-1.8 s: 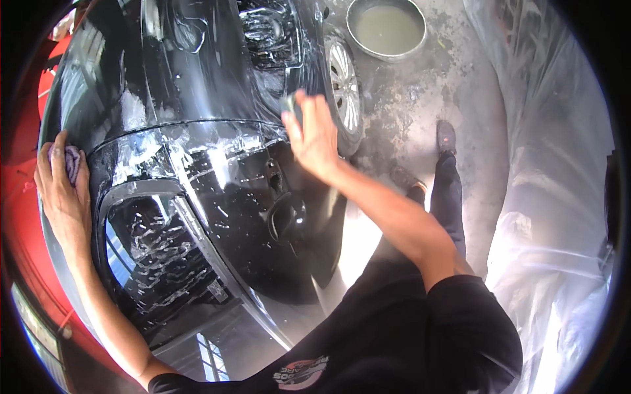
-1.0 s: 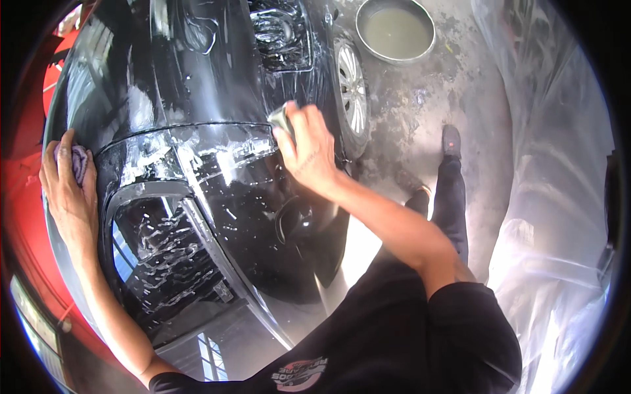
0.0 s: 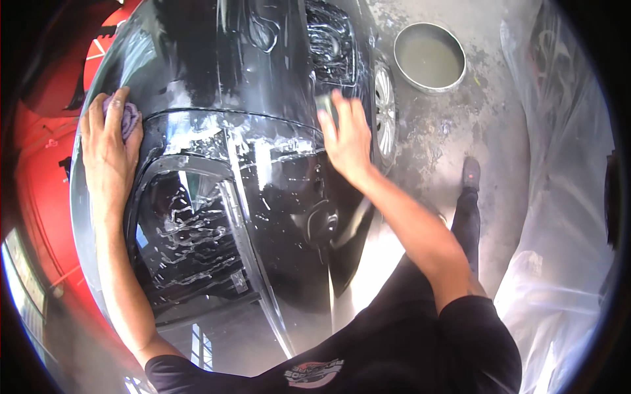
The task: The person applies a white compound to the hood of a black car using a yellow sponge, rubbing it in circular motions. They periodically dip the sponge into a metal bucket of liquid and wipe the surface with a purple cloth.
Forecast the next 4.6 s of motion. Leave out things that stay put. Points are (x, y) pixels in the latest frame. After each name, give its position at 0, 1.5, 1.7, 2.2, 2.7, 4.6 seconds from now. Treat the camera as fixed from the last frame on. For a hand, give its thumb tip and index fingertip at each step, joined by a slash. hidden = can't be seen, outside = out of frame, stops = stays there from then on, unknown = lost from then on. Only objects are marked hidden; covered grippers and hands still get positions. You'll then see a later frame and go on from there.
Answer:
purple cloth: (122, 117) (138, 113) (139, 107) (157, 83) hidden (458, 14)
gray and yellow sandpaper sheet: (326, 106) (439, 114) (482, 122) (489, 95) (471, 45) outside
left hand: (132, 117)/(125, 85) (140, 120)/(126, 87) (150, 118)/(133, 84) (175, 97)/(151, 69) (326, 94)/(322, 76) outside/(364, 1)
right hand: (326, 109)/(338, 88) (441, 90)/(424, 94) (484, 103)/(474, 103) (488, 75)/(481, 78) (466, 23)/(460, 28) outside/(391, 18)

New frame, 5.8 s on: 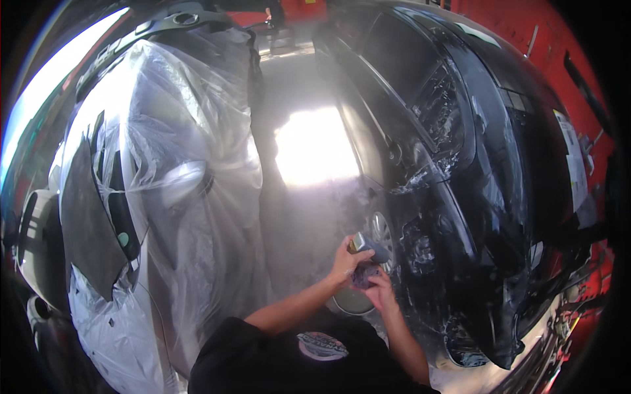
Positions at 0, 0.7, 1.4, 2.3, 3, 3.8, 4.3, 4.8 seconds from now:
purple cloth: (365, 275) (360, 264) (384, 277) (395, 293) (394, 298) (396, 301) (398, 295) (397, 294)
gray and yellow sandpaper sheet: (371, 249) (352, 243) (357, 250) (379, 274) (381, 274) (371, 282) (372, 288) (376, 278)
pale green sanding block: (359, 241) (353, 238) (356, 238) (376, 268) (379, 272) (390, 275) stops
left hand: (371, 250)/(362, 238) (361, 252)/(348, 238) (363, 250)/(355, 241) (385, 282)/(373, 263) (388, 285)/(382, 267) (365, 277)/(375, 272) (379, 282)/(374, 269) (390, 282)/(384, 268)
right hand: (373, 272)/(368, 262) (350, 265)/(362, 259) (375, 276)/(379, 267) (388, 295)/(392, 280) (387, 301)/(390, 286) (393, 295)/(402, 273) stops

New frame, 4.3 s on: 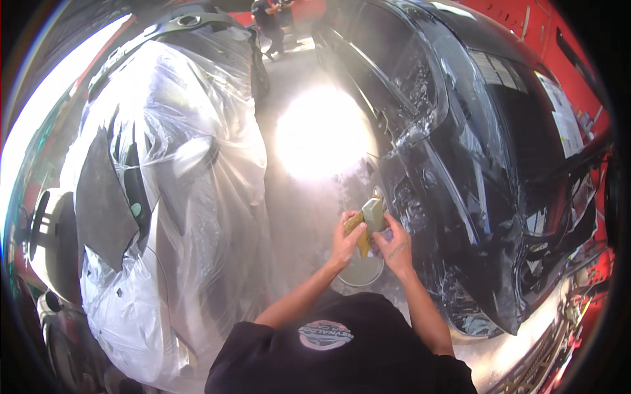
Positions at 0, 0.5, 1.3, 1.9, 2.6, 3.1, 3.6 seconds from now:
purple cloth: (384, 239) (383, 240) (385, 257) (379, 257) hidden hidden (428, 229)
gray and yellow sandpaper sheet: (357, 231) (361, 223) (364, 230) (361, 235) (364, 236) (362, 227) (308, 244)
pale green sanding block: (373, 215) (374, 216) (376, 219) (374, 223) (366, 223) (361, 221) (306, 238)
left hand: (363, 224)/(359, 214) (374, 225)/(368, 214) (369, 220)/(369, 214) (368, 223)/(371, 217) (363, 227)/(366, 225) (366, 226)/(367, 226) (312, 241)/(310, 239)
right hand: (375, 235)/(386, 215) (377, 237)/(387, 217) (386, 240)/(383, 230) (382, 239)/(387, 221) (377, 245)/(376, 228) (372, 251)/(369, 232) (427, 220)/(432, 207)

